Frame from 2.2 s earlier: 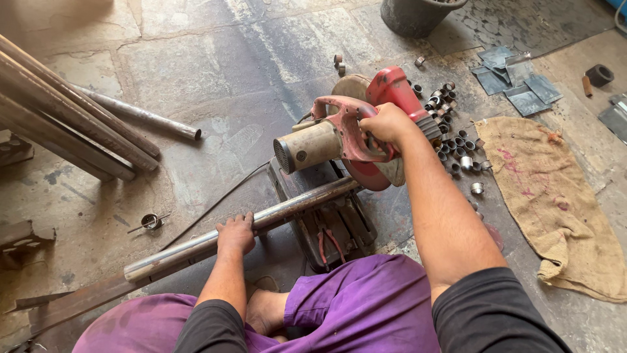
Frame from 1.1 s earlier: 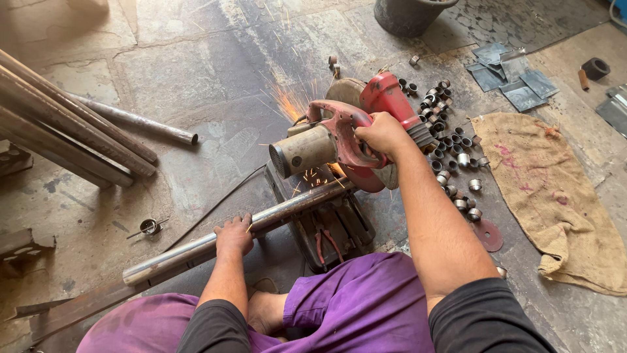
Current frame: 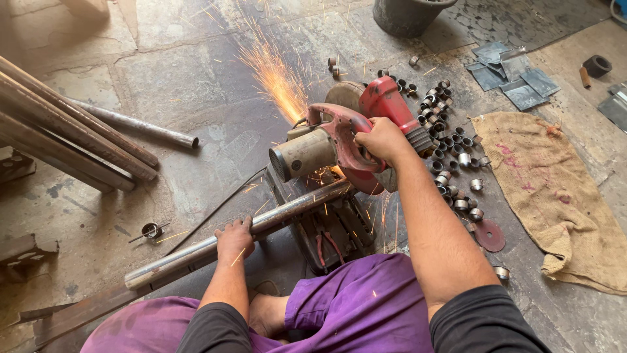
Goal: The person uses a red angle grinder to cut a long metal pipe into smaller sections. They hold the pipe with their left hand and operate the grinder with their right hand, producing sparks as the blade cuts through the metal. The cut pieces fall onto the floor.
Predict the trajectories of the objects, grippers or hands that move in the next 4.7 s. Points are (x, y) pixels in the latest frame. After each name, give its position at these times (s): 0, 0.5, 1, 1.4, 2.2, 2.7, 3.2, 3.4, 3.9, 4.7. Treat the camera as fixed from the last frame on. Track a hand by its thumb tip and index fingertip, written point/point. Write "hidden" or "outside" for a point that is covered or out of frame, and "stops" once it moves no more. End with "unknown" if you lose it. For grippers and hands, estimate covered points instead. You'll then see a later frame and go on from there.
red metal cut-off saw: (346, 143) (345, 144) (345, 146) (347, 148) (346, 151) (346, 153) (347, 155) (347, 157) stops
right hand: (358, 141)/(359, 138) (358, 142)/(360, 139) (359, 144)/(360, 142) (360, 147)/(361, 143) (359, 155)/(363, 149) (359, 159)/(362, 151) (361, 164)/(363, 154) (361, 166)/(363, 155) (363, 170)/(365, 158) (363, 174)/(368, 162)

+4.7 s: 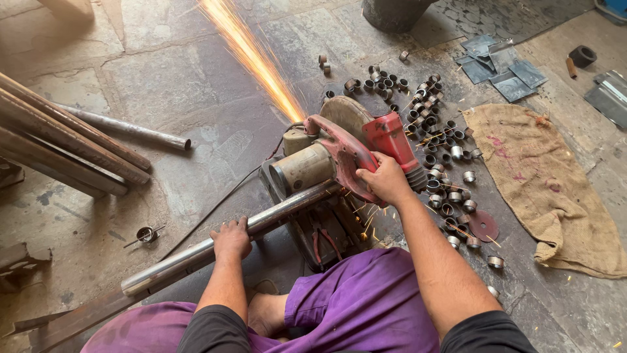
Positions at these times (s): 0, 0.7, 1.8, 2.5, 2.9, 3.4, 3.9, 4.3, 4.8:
red metal cut-off saw: (343, 159) (344, 160) (346, 143) (336, 127) stops
long steel pipe: (238, 234) (237, 234) (238, 230) (240, 226) (237, 233) (195, 239) (227, 217) (221, 227) (231, 234)
left hand: (249, 238)/(244, 218) (243, 239)/(244, 221) (243, 239)/(245, 217) (246, 234)/(249, 212) (241, 241)/(240, 219) (208, 247)/(203, 222) (243, 222)/(243, 198) (229, 235)/(228, 210) (238, 243)/(237, 218)
right hand: (358, 172)/(362, 160) (359, 174)/(362, 163) (357, 145)/(356, 139) (337, 111)/(339, 109) stops

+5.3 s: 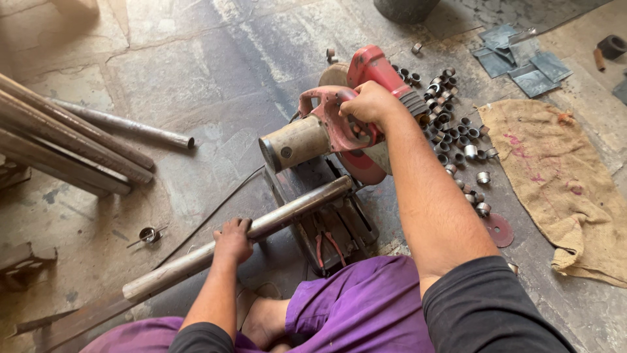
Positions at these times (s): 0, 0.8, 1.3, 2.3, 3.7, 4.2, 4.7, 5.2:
red metal cut-off saw: (339, 127) (337, 128) (339, 136) (340, 140) (340, 142) stops
right hand: (343, 112)/(345, 111) (344, 117)/(344, 117) (351, 126)/(352, 128) (354, 138)/(356, 133) (354, 142)/(357, 137) (354, 143)/(358, 139) (354, 146)/(358, 141) (356, 149)/(360, 144)

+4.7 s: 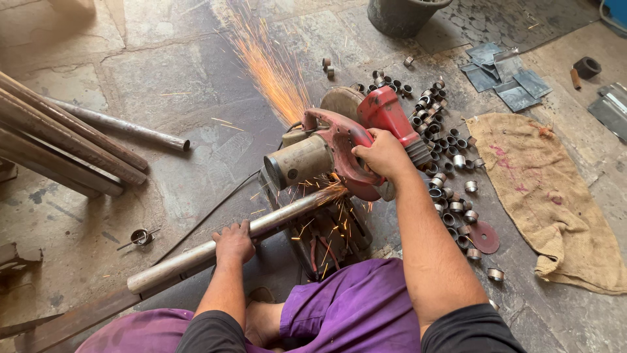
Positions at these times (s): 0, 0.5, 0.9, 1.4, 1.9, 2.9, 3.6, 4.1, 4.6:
red metal cut-off saw: (341, 149) (342, 151) (343, 152) (343, 155) (344, 156) (345, 160) stops
right hand: (354, 151)/(358, 147) (356, 154)/(359, 149) (358, 157)/(359, 147) (359, 162)/(360, 154) (359, 166)/(360, 153) (361, 174)/(362, 160) (363, 178)/(364, 164) stops

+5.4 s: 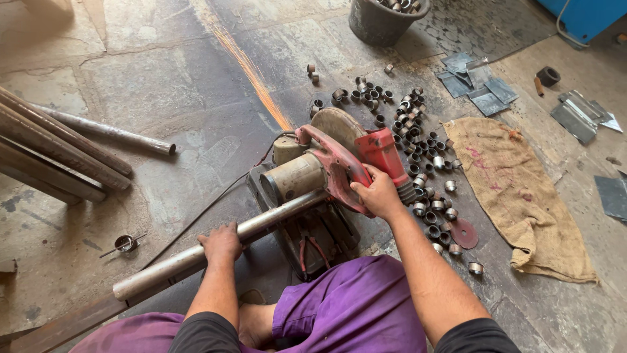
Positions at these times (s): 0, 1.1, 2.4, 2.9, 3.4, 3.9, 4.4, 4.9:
red metal cut-off saw: (335, 168) (350, 164) (333, 153) (305, 145) (300, 149) (322, 155) (324, 157) (316, 140)
long steel pipe: (228, 238) (242, 284) (242, 284) (242, 284) (213, 277) (216, 277) (214, 278) (225, 272)
left hand: (241, 246)/(234, 228) (247, 222)/(235, 193) (192, 220)/(185, 195) (129, 221)/(124, 198) (221, 247)/(215, 224) (213, 255)/(217, 236) (211, 254)/(215, 234) (213, 259)/(225, 233)
right hand: (353, 186)/(356, 170) (365, 165)/(373, 137) (356, 152)/(358, 118) (311, 141)/(310, 104) (313, 150)/(312, 105) (359, 174)/(352, 124) (358, 178)/(353, 130) (329, 130)/(322, 111)

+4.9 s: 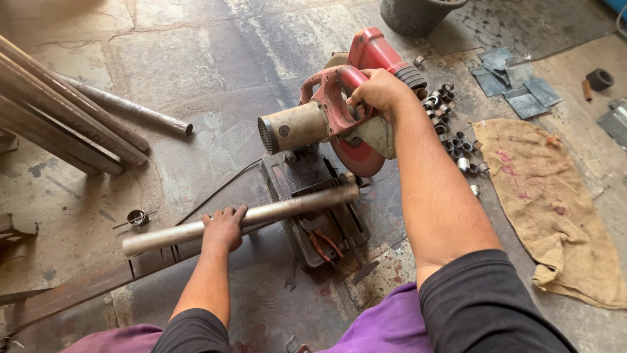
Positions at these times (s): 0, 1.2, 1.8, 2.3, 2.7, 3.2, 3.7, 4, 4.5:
red metal cut-off saw: (338, 113) (340, 111) (341, 112) (339, 117) (342, 122) (342, 129) stops
long steel pipe: (241, 219) (239, 213) (251, 211) (246, 208) (240, 208) stops
left hand: (231, 231)/(243, 207) (238, 225)/(240, 204) (258, 228)/(249, 209) (261, 222)/(251, 209) stops
right hand: (352, 102)/(346, 84) (352, 94)/(350, 87) (349, 92)/(349, 89) (349, 100)/(349, 100) (356, 120)/(355, 112) (356, 133)/(359, 126) stops

